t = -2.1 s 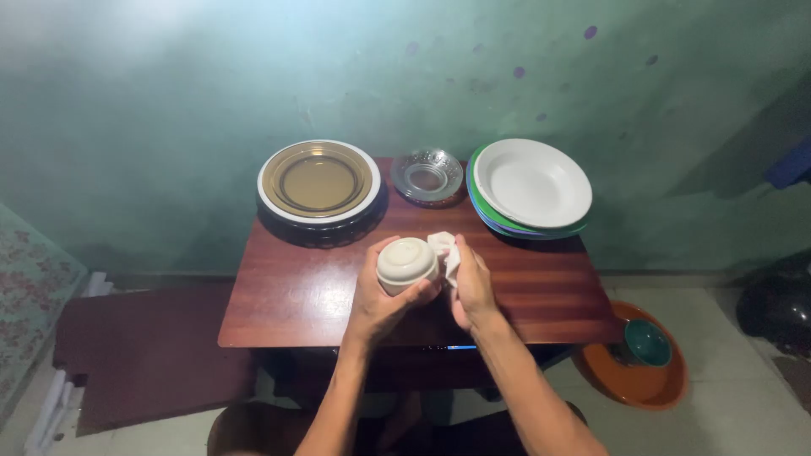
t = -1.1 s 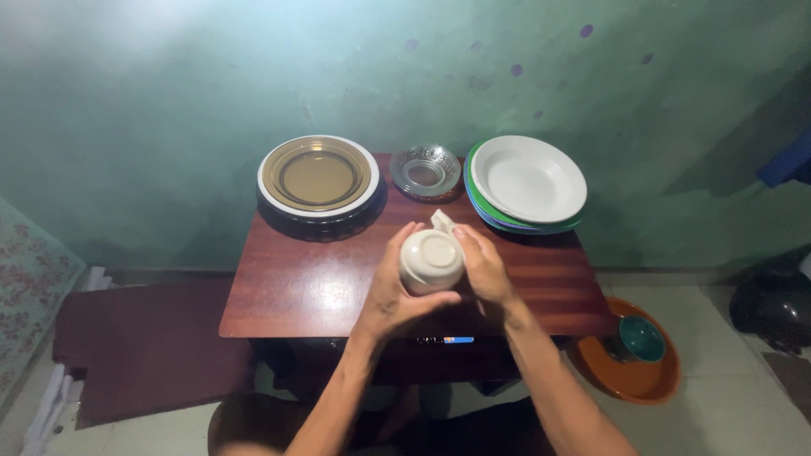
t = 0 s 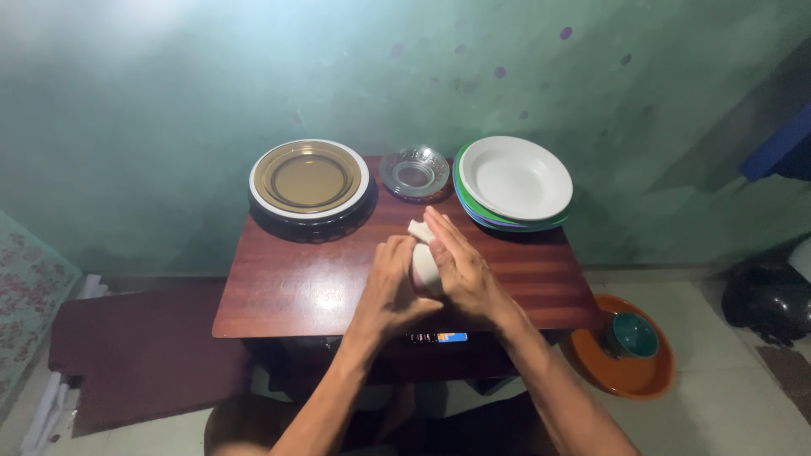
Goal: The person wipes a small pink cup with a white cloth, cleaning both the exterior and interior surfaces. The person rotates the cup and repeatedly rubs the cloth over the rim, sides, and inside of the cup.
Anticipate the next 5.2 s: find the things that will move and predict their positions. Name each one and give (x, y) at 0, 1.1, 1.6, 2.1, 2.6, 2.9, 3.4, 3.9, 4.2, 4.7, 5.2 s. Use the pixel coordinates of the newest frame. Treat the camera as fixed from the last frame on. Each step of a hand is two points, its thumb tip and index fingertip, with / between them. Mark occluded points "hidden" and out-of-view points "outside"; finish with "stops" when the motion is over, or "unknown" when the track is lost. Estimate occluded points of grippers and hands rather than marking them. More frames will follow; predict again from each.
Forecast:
small pink and cream cup: (424, 269) (421, 269) (425, 280) (426, 275) (420, 270) (406, 264) (415, 260) (421, 274) (428, 276) (414, 257) (416, 259)
white cloth: (419, 232) (424, 240) (416, 246) (432, 245) (427, 245) (427, 264) (442, 250) (422, 242) (435, 238) (432, 255) (414, 228)
left hand: (447, 312)/(421, 245) (438, 312)/(417, 238) (442, 324)/(419, 260) (455, 314)/(424, 246) (449, 304)/(419, 244) (435, 296)/(408, 245) (439, 291)/(404, 234) (452, 311)/(423, 252) (440, 319)/(425, 235) (419, 300)/(410, 226) (421, 292)/(410, 226)
right hand: (435, 246)/(425, 217) (433, 264)/(422, 227) (439, 254)/(414, 231) (459, 258)/(427, 226) (453, 258)/(421, 231) (447, 281)/(417, 249) (462, 276)/(447, 249) (453, 248)/(417, 230) (456, 246)/(432, 230) (446, 256)/(426, 230) (419, 217)/(398, 218)

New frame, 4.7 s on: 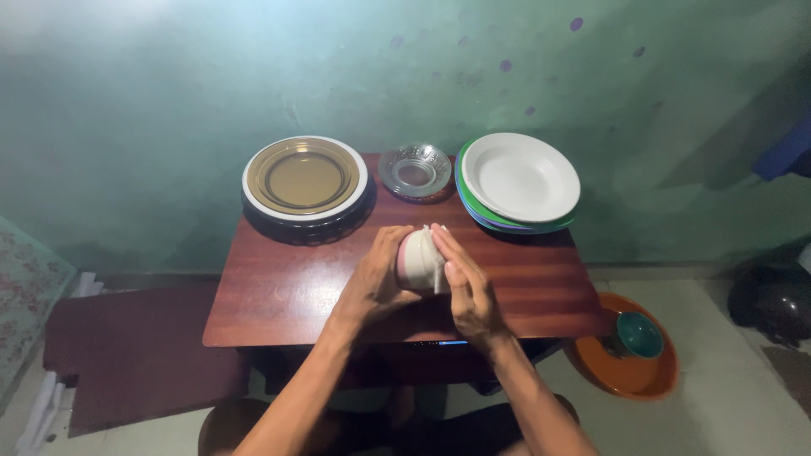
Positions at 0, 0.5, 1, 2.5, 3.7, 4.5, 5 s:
small pink and cream cup: (417, 260) (418, 262) (409, 252) (414, 240) (398, 256) (396, 242) (400, 250)
white cloth: (436, 260) (417, 229) (424, 226) (445, 229) (438, 230) (437, 218) (419, 226)
left hand: (421, 304)/(413, 228) (424, 296)/(412, 228) (432, 280)/(396, 208) (403, 254)/(407, 227) (416, 275)/(371, 205) (417, 264)/(368, 200) (424, 277)/(378, 201)
right hand: (451, 261)/(430, 233) (422, 218)/(400, 219) (426, 234)/(415, 214) (432, 234)/(433, 203) (430, 241)/(429, 220) (438, 218)/(441, 212) (431, 225)/(424, 226)

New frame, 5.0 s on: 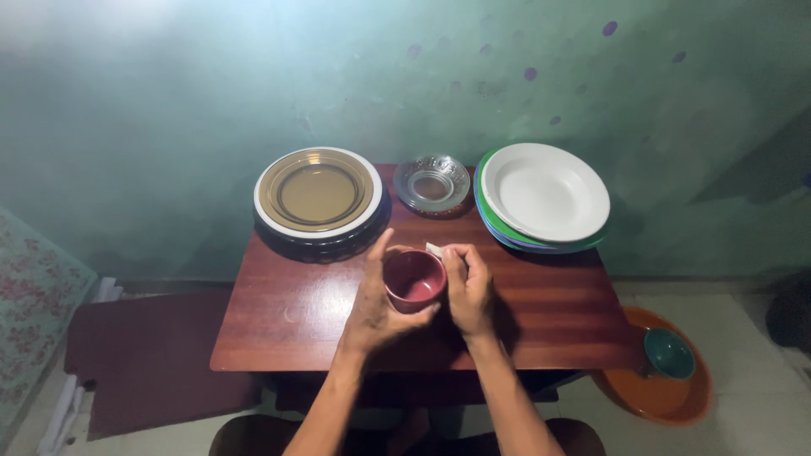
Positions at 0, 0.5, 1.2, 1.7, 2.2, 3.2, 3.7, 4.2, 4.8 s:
small pink and cream cup: (414, 280) (392, 284) (383, 282) (401, 297) (417, 314) (411, 301) (396, 302) (374, 314) (374, 314)
white cloth: (436, 251) (434, 251) (452, 258) (443, 251) (433, 271) (501, 275) (504, 259) (442, 274) (470, 285)
left hand: (440, 310)/(392, 227) (406, 286)/(358, 230) (402, 288)/(362, 227) (439, 324)/(375, 232) (439, 349)/(420, 267) (439, 337)/(401, 273) (421, 334)/(381, 259) (468, 282)/(456, 283) (456, 327)/(447, 266)
right hand: (449, 250)/(442, 251) (438, 261)/(438, 251) (457, 248)/(443, 252) (451, 243)/(449, 264) (435, 276)/(425, 260) (504, 274)/(498, 243) (515, 265)/(529, 233) (480, 302)/(470, 270) (530, 267)/(524, 264)

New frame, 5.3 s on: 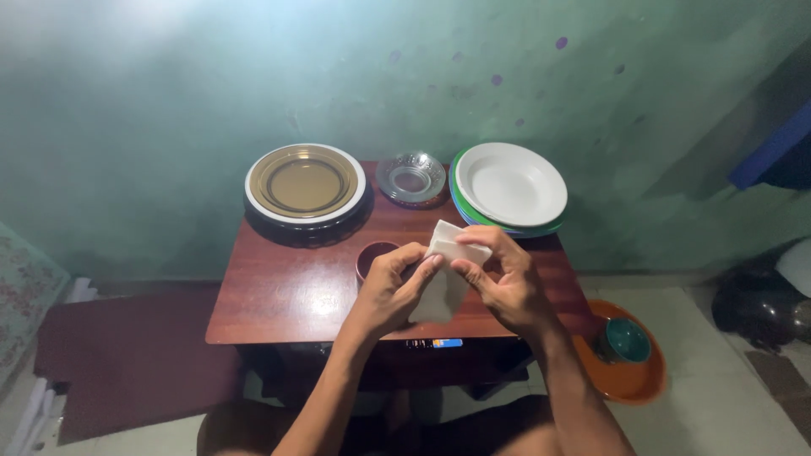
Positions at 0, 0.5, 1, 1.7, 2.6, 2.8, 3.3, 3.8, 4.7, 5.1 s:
white cloth: (447, 263) (450, 275) (440, 254) (445, 277) (405, 248) (396, 249) (397, 240) (398, 233) (397, 251) (370, 249)
left hand: (446, 261)/(448, 270) (430, 264)/(437, 284) (439, 255)/(445, 257) (420, 266)/(435, 268) (398, 305)/(375, 237) (397, 303)/(376, 240) (393, 301)/(373, 241) (398, 295)/(376, 237) (398, 300)/(377, 236) (398, 301)/(379, 247)
right hand: (453, 264)/(457, 239) (471, 238)/(468, 238) (446, 255)/(458, 225) (465, 263)/(471, 287) (404, 257)/(387, 232) (401, 246)/(389, 231) (386, 244)/(372, 247) (397, 248)/(395, 232) (410, 266)/(409, 258) (376, 273)/(373, 265)

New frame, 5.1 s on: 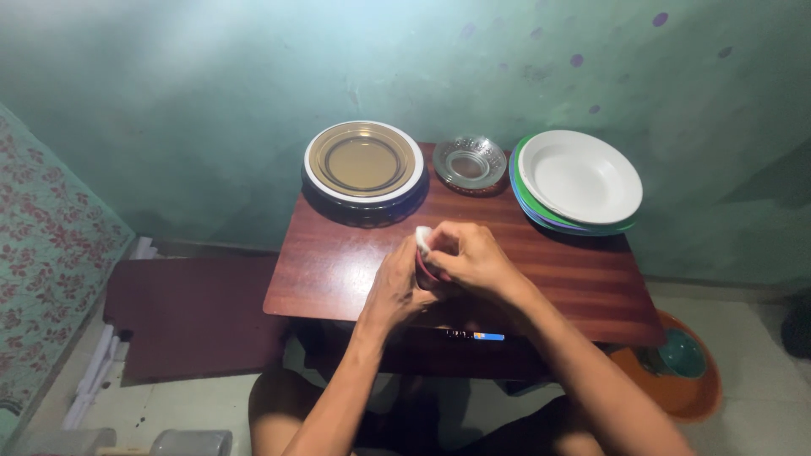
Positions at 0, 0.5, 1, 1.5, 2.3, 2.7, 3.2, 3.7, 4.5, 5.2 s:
small pink and cream cup: (428, 269) (431, 265) (445, 266) (449, 264) (449, 262) (441, 256) (461, 274) (455, 253) (472, 283) (451, 263)
white cloth: (423, 239) (433, 235) (443, 231) (458, 236) (481, 229) (490, 227) (487, 226) (484, 224) (514, 219) (477, 244)
left hand: (447, 295)/(432, 237) (446, 297)/(438, 231) (463, 303)/(440, 231) (458, 300)/(443, 235) (459, 299)/(439, 232) (454, 296)/(431, 225) (472, 290)/(456, 246) (464, 248)/(435, 238) (463, 257)/(468, 248) (435, 245)/(439, 238)
right hand: (427, 264)/(425, 256) (441, 268)/(438, 264) (454, 240)/(445, 223) (464, 254)/(461, 241) (488, 233)/(479, 218) (504, 229)/(496, 209) (501, 237)/(479, 238) (499, 221)/(484, 216) (501, 206)/(511, 198) (476, 257)/(478, 252)

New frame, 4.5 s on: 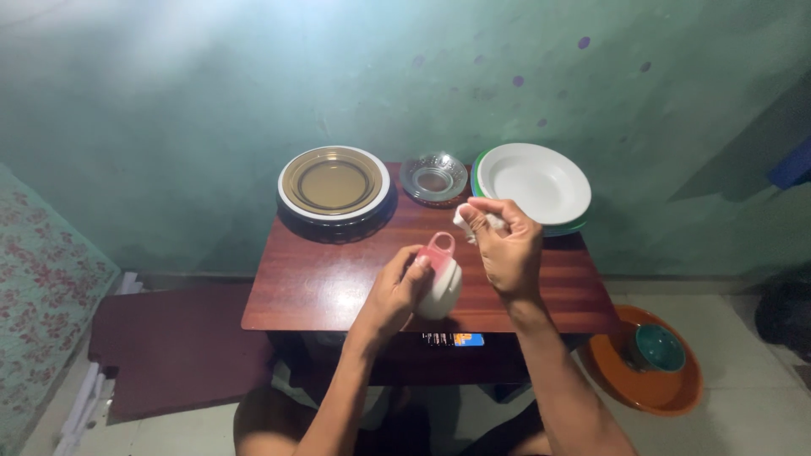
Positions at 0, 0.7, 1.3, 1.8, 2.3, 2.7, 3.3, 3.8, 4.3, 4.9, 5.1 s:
small pink and cream cup: (436, 280) (418, 264) (412, 254) (406, 249) (425, 261) (430, 268) (432, 270) (426, 268) (418, 267) stops
white cloth: (471, 220) (440, 245) (430, 249) (437, 270) (441, 255) (444, 252) (450, 259) (443, 254) (440, 251) (441, 265) (440, 268)
left hand: (428, 257)/(435, 250) (402, 248)/(408, 244) (403, 244)/(405, 245) (381, 236)/(386, 234) (404, 246)/(408, 246) (423, 257)/(418, 255) (414, 258)/(410, 252) (412, 252)/(410, 251) (400, 252)/(402, 248) (383, 252)/(404, 242) (383, 253)/(409, 241)
right hand: (458, 209)/(467, 201) (439, 257)/(441, 253) (441, 255)/(433, 230) (451, 282)/(439, 251) (456, 261)/(445, 229) (459, 248)/(446, 220) (466, 253)/(444, 226) (461, 259)/(442, 224) (445, 252)/(431, 227) (448, 269)/(440, 247) (450, 276)/(442, 260)

